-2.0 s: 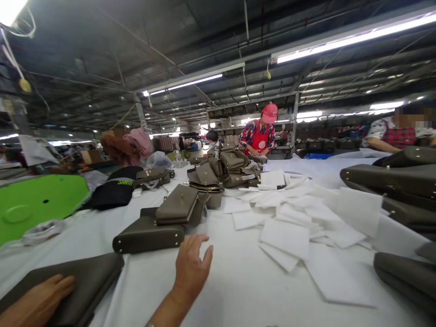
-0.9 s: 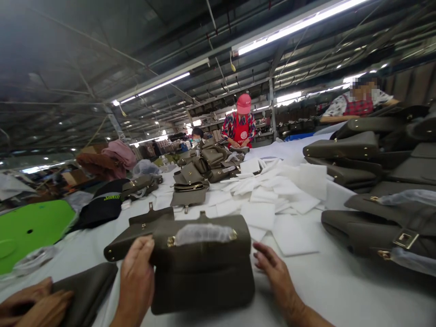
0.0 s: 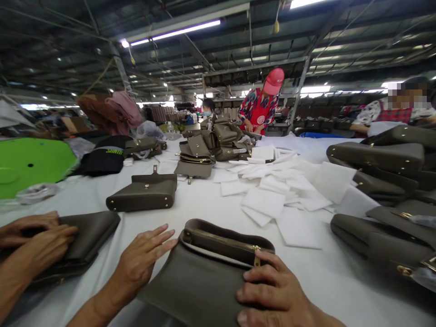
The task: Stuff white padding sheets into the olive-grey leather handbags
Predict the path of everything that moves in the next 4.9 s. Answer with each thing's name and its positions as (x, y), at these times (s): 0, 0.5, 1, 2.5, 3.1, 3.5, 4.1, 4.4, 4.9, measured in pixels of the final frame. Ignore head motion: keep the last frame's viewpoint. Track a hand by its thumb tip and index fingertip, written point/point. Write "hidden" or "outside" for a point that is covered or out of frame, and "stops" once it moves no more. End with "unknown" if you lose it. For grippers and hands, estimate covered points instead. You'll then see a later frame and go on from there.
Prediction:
olive-grey leather handbag: (215, 272) (218, 265) (221, 270) (217, 287) (235, 293) (253, 288) (247, 268) (237, 276) outside
white padding sheet: (264, 202) (264, 202) (264, 202) (264, 202) (264, 202) (264, 202) (263, 198) (259, 189) (223, 320)
left hand: (158, 251)/(173, 243) (224, 282)/(224, 254) (224, 255)/(225, 243) (192, 223)/(184, 230) (217, 260)/(224, 251) (229, 269)/(230, 273) (234, 269)/(228, 268) (221, 291)/(225, 262) (180, 324)/(224, 272)
right hand: outside/(239, 323) (239, 311)/(226, 303) (241, 300)/(252, 234) (257, 276)/(255, 264) (271, 285)/(276, 278) (292, 243)/(282, 240) (266, 203)/(262, 192) (268, 191)/(259, 178) (235, 271)/(213, 294)

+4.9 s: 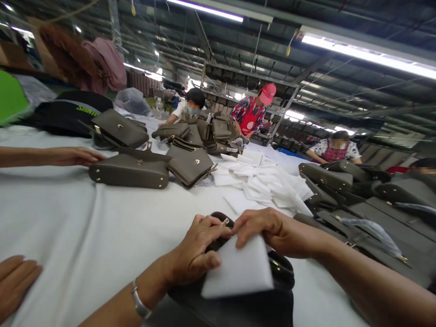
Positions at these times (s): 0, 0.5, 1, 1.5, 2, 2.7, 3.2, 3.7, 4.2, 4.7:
olive-grey leather handbag: (245, 286) (240, 289) (241, 299) (237, 295) (238, 291) (237, 288) (238, 289) (239, 285) (242, 281) (242, 289)
white padding sheet: (240, 267) (230, 256) (233, 250) (265, 234) (249, 243) (247, 237) (249, 235) (248, 233) (247, 241) (240, 255)
left hand: (221, 263)/(236, 238) (232, 281)/(234, 242) (235, 271)/(229, 243) (225, 271)/(229, 259) (222, 268)/(232, 257) (226, 270)/(231, 255) (225, 269)/(243, 247) (232, 266)/(243, 248) (224, 247)/(227, 252) (222, 256)/(222, 264)
right hand: (254, 234)/(240, 247) (240, 238)/(219, 235) (244, 249)/(241, 232) (278, 228)/(272, 221) (269, 238)/(256, 227) (261, 230)/(255, 215) (258, 228)/(255, 212) (259, 243)/(255, 221) (261, 261)/(254, 246) (258, 273)/(252, 265)

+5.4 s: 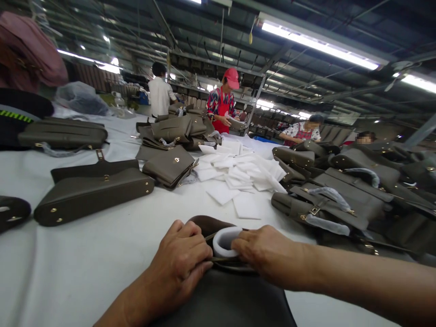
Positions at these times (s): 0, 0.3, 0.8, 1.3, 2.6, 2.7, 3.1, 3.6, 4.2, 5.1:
olive-grey leather handbag: (232, 280) (234, 282) (231, 290) (231, 296) (239, 301) (238, 301) (236, 301) (239, 303) (240, 284) (236, 274)
white padding sheet: (228, 243) (233, 249) (233, 245) (226, 254) hidden hidden (219, 275) (223, 272) (226, 268) (222, 241)
left hand: (208, 259)/(206, 266) (211, 260)/(208, 269) (216, 261)/(213, 266) (197, 232)/(199, 220) (202, 252)/(219, 236) (202, 253)/(219, 238) (205, 247)/(216, 243) (206, 249)/(218, 242) (196, 247)/(210, 242) (203, 235)/(204, 228)
right hand: (250, 258)/(245, 261) (256, 258)/(253, 262) (229, 255)/(251, 256) (244, 276)/(244, 277) (216, 274)/(216, 280) (218, 279)/(218, 284) (229, 297)/(229, 296) unknown

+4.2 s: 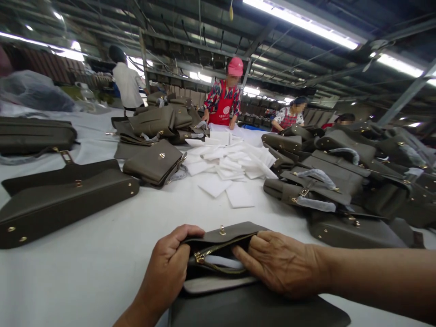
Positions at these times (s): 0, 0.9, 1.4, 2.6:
olive-grey leather handbag: (238, 277) (234, 267) (227, 262) (233, 246)
white padding sheet: (223, 263) (217, 235) hidden hidden
left hand: (189, 247)/(204, 239) (196, 234)/(196, 226) (188, 245)/(194, 232) (195, 247)/(203, 244)
right hand: (255, 270)/(235, 252) (232, 232)/(236, 233) (188, 240)/(202, 240) (262, 233)/(260, 236)

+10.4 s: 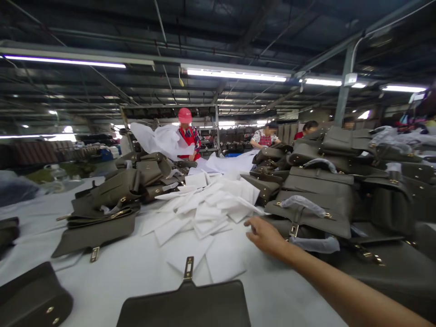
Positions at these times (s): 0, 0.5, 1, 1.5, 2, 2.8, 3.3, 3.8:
white padding sheet: hidden (250, 200) (154, 216) outside outside hidden hidden outside
right hand: (250, 233)/(246, 226) (256, 205)/(255, 207) (168, 217)/(175, 208) outside/(102, 318) outside unknown

